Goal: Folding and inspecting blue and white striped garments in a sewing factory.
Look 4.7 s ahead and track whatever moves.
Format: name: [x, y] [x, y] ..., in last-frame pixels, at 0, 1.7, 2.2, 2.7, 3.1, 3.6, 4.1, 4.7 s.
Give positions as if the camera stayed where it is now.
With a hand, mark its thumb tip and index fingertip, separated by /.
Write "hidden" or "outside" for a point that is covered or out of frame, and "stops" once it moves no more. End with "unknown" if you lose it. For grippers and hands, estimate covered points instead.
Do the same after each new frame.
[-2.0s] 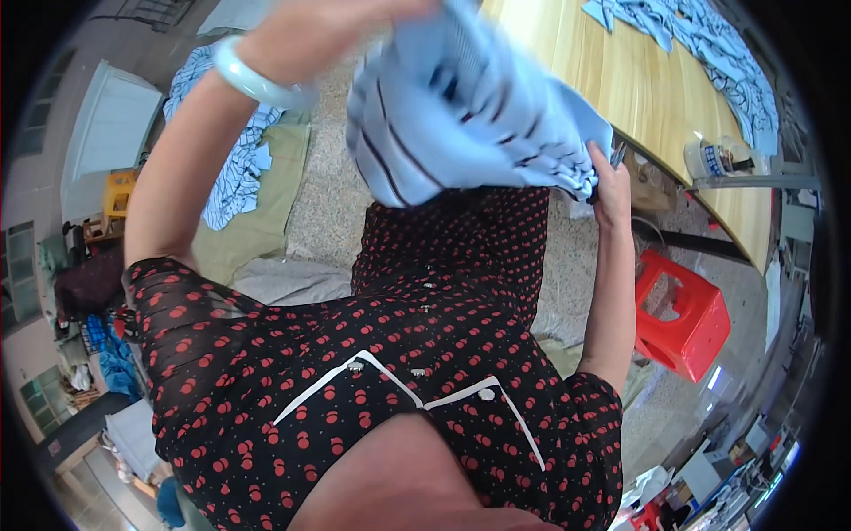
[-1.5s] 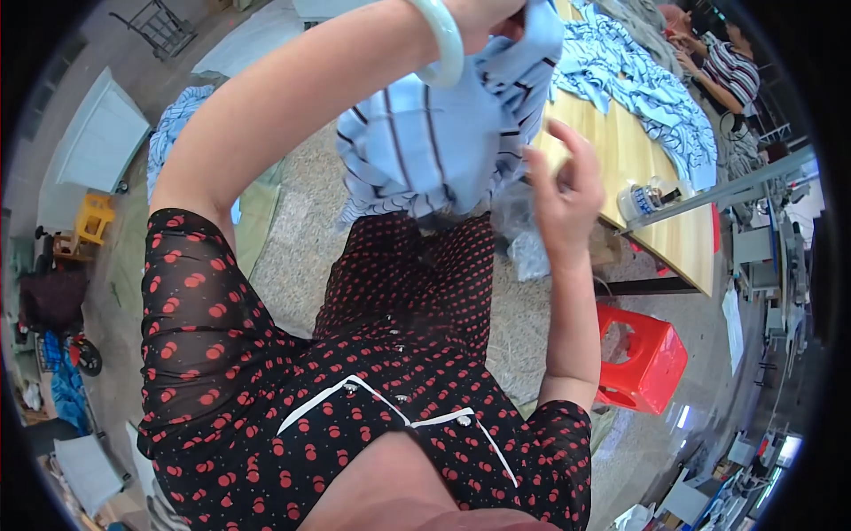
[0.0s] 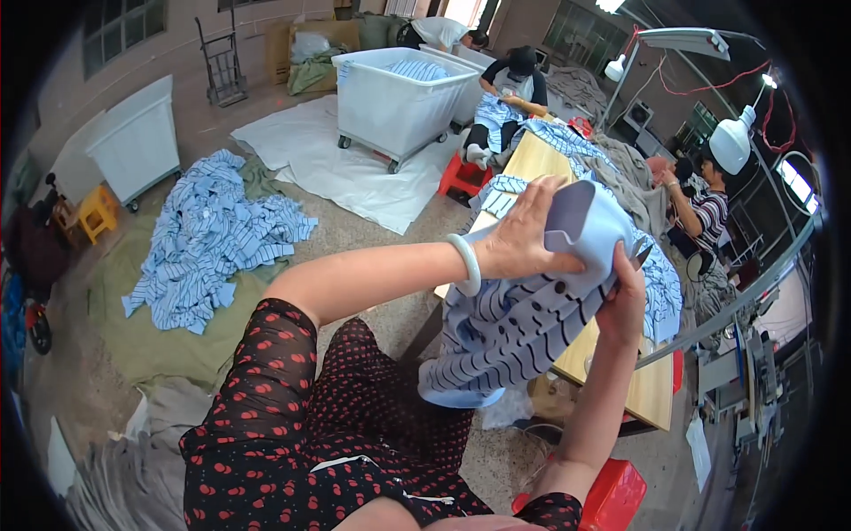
light blue striped shirt: [525, 312] [563, 329] [399, 399] [412, 393] [411, 389] [414, 401] [422, 404] [427, 405]
small black thread snips: [640, 252] hidden hidden hidden [424, 439] [434, 427] [456, 417] [463, 408]
right hand: [624, 238]/[603, 228] [650, 364]/[654, 360] [482, 404]/[487, 394] [413, 434]/[404, 425] [432, 439]/[423, 429] [444, 429]/[434, 419] [455, 418]/[451, 407] [445, 409]/[441, 413]

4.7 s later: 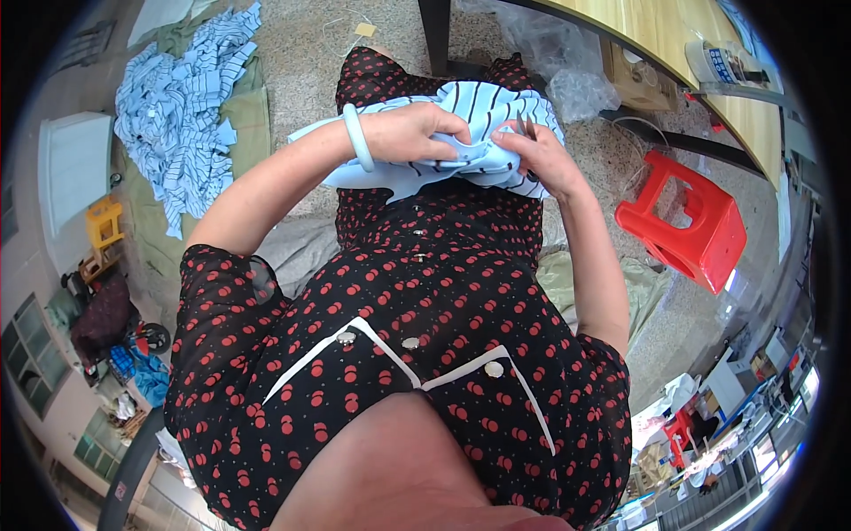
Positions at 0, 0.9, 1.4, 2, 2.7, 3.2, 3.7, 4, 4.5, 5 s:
small black thread snips: [524, 130] [509, 134] [512, 128] [506, 138] [507, 137] [519, 125] [522, 111] [513, 118] [488, 116] [504, 114]
left hand: [456, 158]/[461, 151] [480, 118]/[484, 125] [478, 113]/[483, 119] [474, 121]/[477, 129] [471, 115]/[474, 131] [477, 118]/[475, 134] [447, 124]/[454, 135] [439, 103]/[448, 105] [454, 106]/[465, 108] [451, 107]/[462, 112]
right hand: [495, 138]/[493, 144] [499, 148]/[508, 123] [503, 139]/[508, 122] [496, 151]/[501, 128] [499, 148]/[504, 128] [502, 136]/[522, 96] [500, 121]/[505, 91] [490, 119]/[501, 98] [484, 124]/[487, 111] [487, 120]/[491, 100]

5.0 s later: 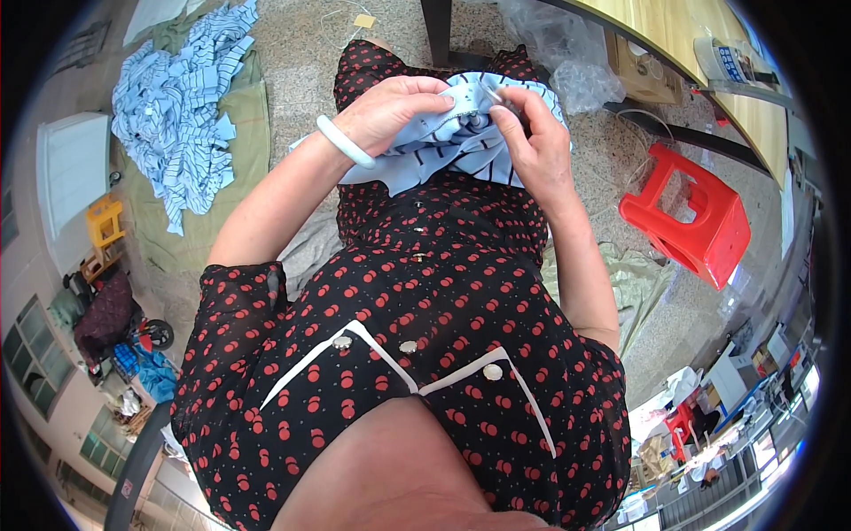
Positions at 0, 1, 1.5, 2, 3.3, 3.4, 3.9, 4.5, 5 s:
light blue striped shirt: [457, 135] [444, 138] [440, 137] [441, 136] [433, 132] stops
small black thread snips: [509, 109] [472, 105] [483, 98] [490, 95] [472, 99] [459, 101] [451, 100] [461, 99] [462, 98]
left hand: [454, 103]/[465, 107] [433, 96]/[450, 101] [429, 94]/[437, 110] [416, 124]/[430, 126] [409, 88]/[419, 93] [412, 89]/[422, 95] [417, 92]/[425, 95] stops
right hand: [492, 115]/[495, 94] [468, 120]/[474, 93] [476, 109]/[481, 85] [464, 111]/[461, 73] [457, 109]/[464, 88] [454, 112]/[459, 89] [442, 110]/[448, 93] [450, 108]/[455, 92] [447, 107]/[457, 81]

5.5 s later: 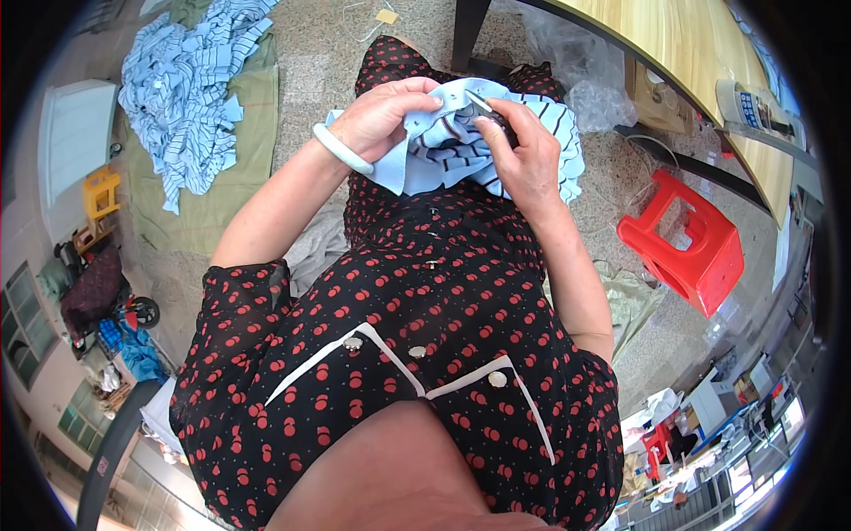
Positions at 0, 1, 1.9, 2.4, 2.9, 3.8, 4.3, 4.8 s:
light blue striped shirt: [459, 146] [457, 144] [442, 146] [461, 142] [482, 113] [466, 114] [458, 118] [446, 123]
small black thread snips: [489, 113] [490, 88] [453, 106] [459, 100] [713, 82] [701, 72] stops
left hand: [443, 102]/[452, 100] [404, 119]/[416, 107] [419, 104]/[424, 113] [421, 118]/[419, 126] [276, 49]/[285, 25] [321, 66]/[329, 55] [326, 111]/[330, 103] [359, 125]/[363, 119]
right hand: [480, 123]/[489, 103] [471, 107]/[477, 72] [446, 117]/[452, 93] [453, 112]/[457, 89] [701, 77]/[703, 66] [452, 169]/[435, 166] [403, 168]/[401, 168] [402, 165]/[400, 159]

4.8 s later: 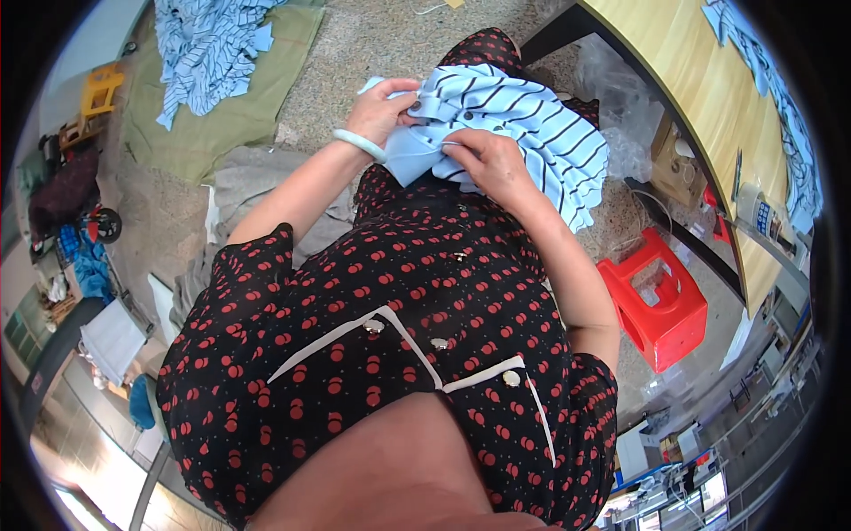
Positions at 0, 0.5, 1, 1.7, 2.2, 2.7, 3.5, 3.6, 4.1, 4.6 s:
light blue striped shirt: [505, 126] [505, 127] [507, 126] [524, 122] [542, 134] [538, 132] stops
left hand: [416, 95]/[420, 90] [390, 100]/[411, 120] [394, 93]/[398, 96] [460, 92]/[461, 98] [482, 101]/[484, 103] [473, 105]/[473, 108] [467, 89]/[470, 95] [471, 93]/[472, 98] [477, 102]/[480, 109] [484, 113]/[477, 109]
right hand: [451, 150]/[449, 144] [450, 161]/[452, 157] [460, 154]/[460, 152] [477, 125]/[472, 114] [492, 117]/[490, 105] stops

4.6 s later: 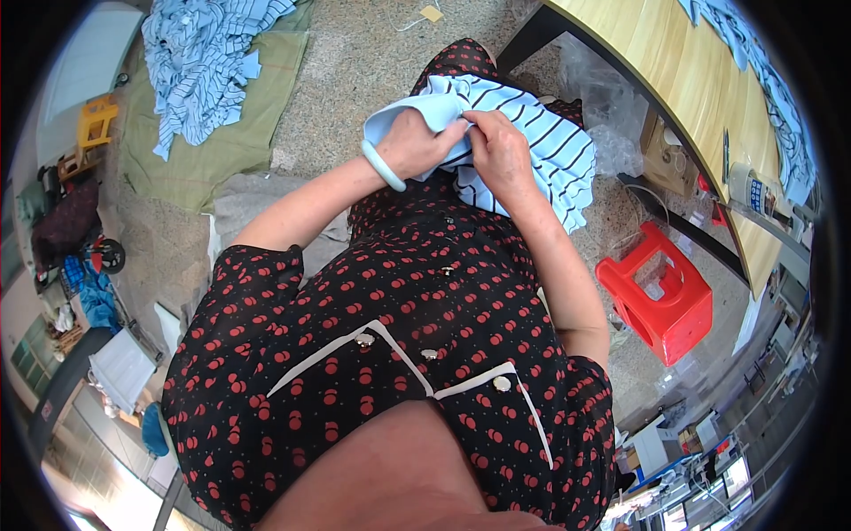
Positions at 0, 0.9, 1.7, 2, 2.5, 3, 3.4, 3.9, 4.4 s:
light blue striped shirt: [516, 133] [512, 133] [504, 134] [502, 134] [504, 136] [473, 128] [511, 142] [477, 160] [479, 151]
left hand: [464, 125]/[457, 122] [441, 128]/[434, 128] [423, 125]/[416, 131] [425, 135]/[419, 139] [404, 120]/[415, 118] [356, 62]/[367, 73] [322, 52]/[348, 47] [389, 149]/[393, 149] [372, 139]/[367, 135]
right hand: [474, 128]/[468, 118] [459, 126]/[453, 118] [442, 133]/[439, 128] [439, 140]/[438, 137] [434, 131]/[436, 126] [506, 158]/[515, 138] [683, 208]/[679, 193] [543, 166]/[544, 158] [447, 180]/[447, 172]

